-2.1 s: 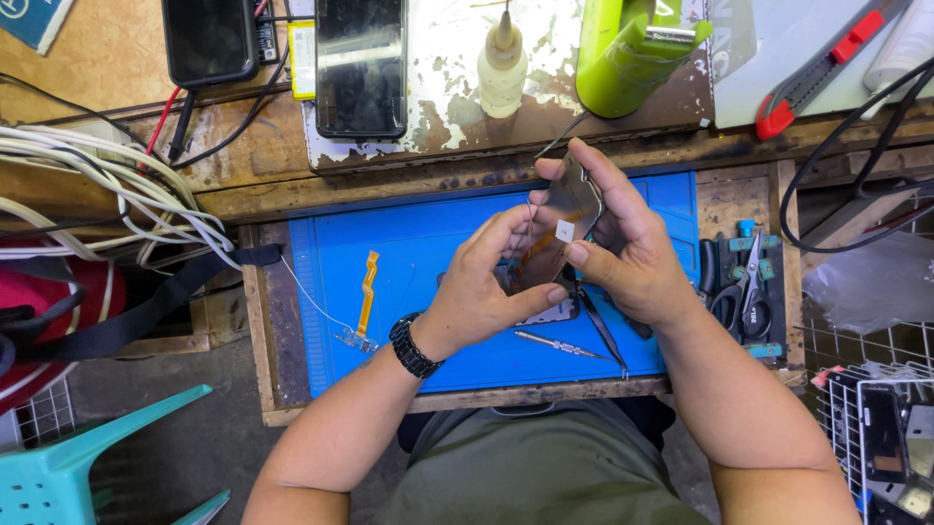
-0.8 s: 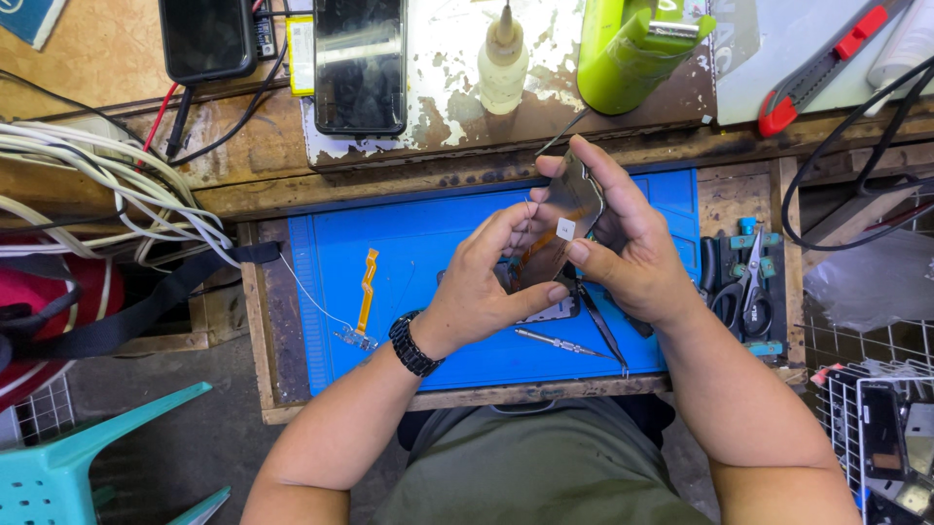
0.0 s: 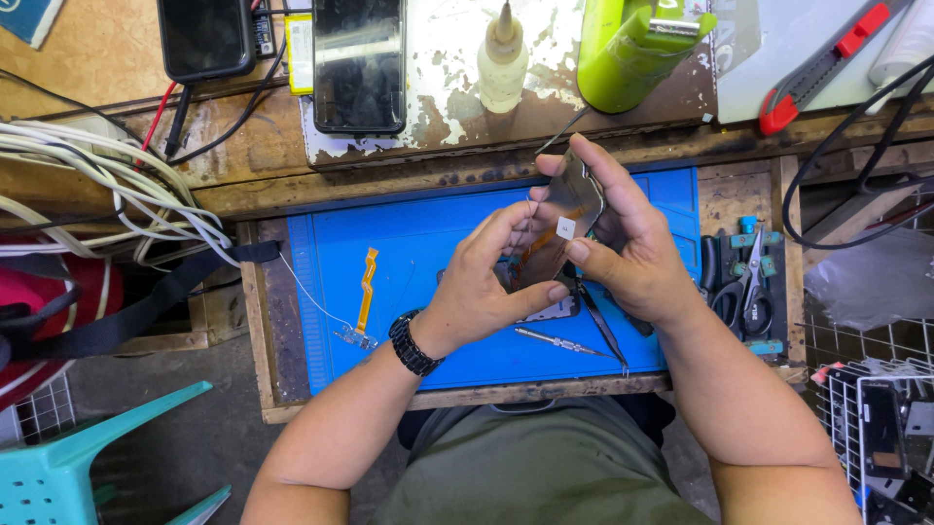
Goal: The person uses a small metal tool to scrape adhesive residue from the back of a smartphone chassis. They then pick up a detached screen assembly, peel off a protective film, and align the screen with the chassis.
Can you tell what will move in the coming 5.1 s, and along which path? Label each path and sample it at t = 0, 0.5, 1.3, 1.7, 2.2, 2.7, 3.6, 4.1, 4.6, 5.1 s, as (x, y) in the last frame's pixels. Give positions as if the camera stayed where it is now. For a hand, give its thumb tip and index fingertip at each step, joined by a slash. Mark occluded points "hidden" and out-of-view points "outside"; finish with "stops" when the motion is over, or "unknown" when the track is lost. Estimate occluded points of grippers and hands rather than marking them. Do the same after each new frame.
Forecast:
detached smartphone screen assembly: (556, 223) (555, 224) (556, 224) (553, 223) (551, 222) (555, 221) (553, 223) (551, 216) (542, 213) (534, 231)
left hand: (565, 294)/(544, 198) (565, 294)/(544, 200) (566, 292)/(545, 198) (564, 292)/(541, 201) (564, 291)/(542, 200) (564, 290)/(542, 199) (565, 291)/(544, 196) (562, 284)/(533, 196) (521, 230)/(520, 201) (527, 238)/(529, 215)
right hand: (571, 248)/(577, 142) (571, 248)/(577, 142) (571, 248)/(577, 141) (568, 247)/(574, 140) (569, 245)/(574, 141) (571, 244)/(576, 141) (570, 245)/(577, 139) (574, 238)/(583, 135) (581, 210)/(577, 146) (567, 210)/(555, 159)

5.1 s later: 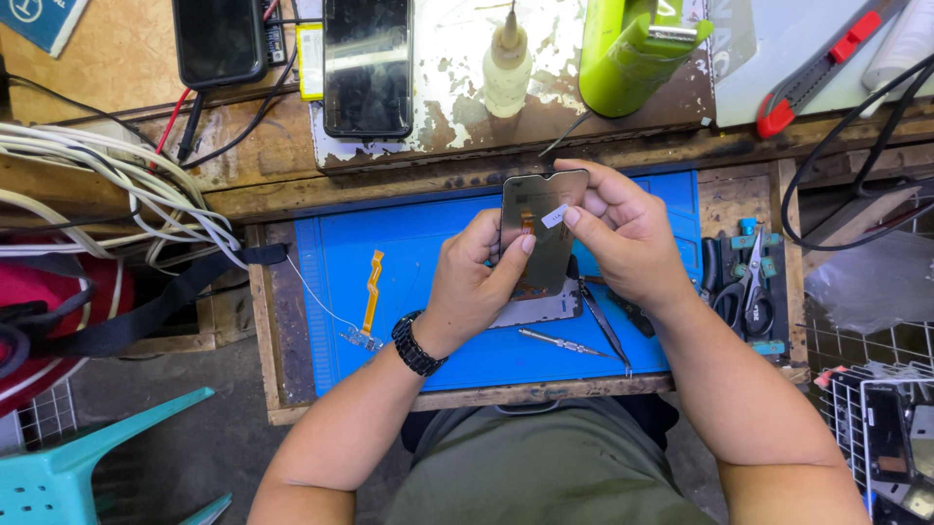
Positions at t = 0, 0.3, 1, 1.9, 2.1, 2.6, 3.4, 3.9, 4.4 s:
right hand: (569, 213)/(557, 165) (570, 213)/(559, 175) (570, 213)/(561, 184) (568, 215)/(560, 189) (567, 218)/(559, 189) (566, 216)/(561, 198) (590, 198)/(576, 165) (595, 188)/(585, 175) (570, 214)/(562, 199)

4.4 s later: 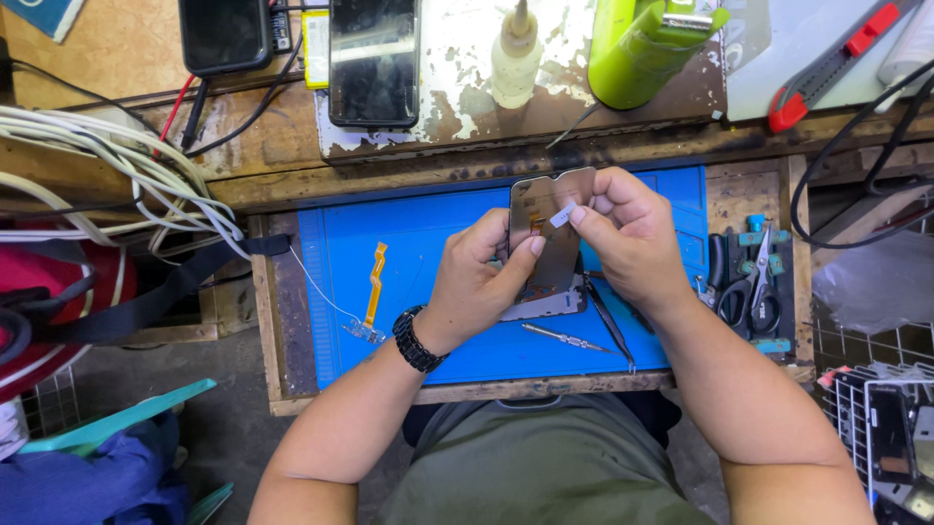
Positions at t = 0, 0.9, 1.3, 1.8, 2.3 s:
detached smartphone screen assembly: (546, 233) (542, 225) (531, 215) (527, 196) (508, 193)
left hand: (538, 243)/(539, 229) (527, 241)/(518, 238) (519, 237)/(510, 231) (499, 222)/(496, 208) (485, 219)/(484, 189)
right hand: (573, 210)/(565, 195) (563, 198)/(556, 180) (558, 203)/(554, 184) (537, 242)/(523, 210) (522, 258)/(515, 217)

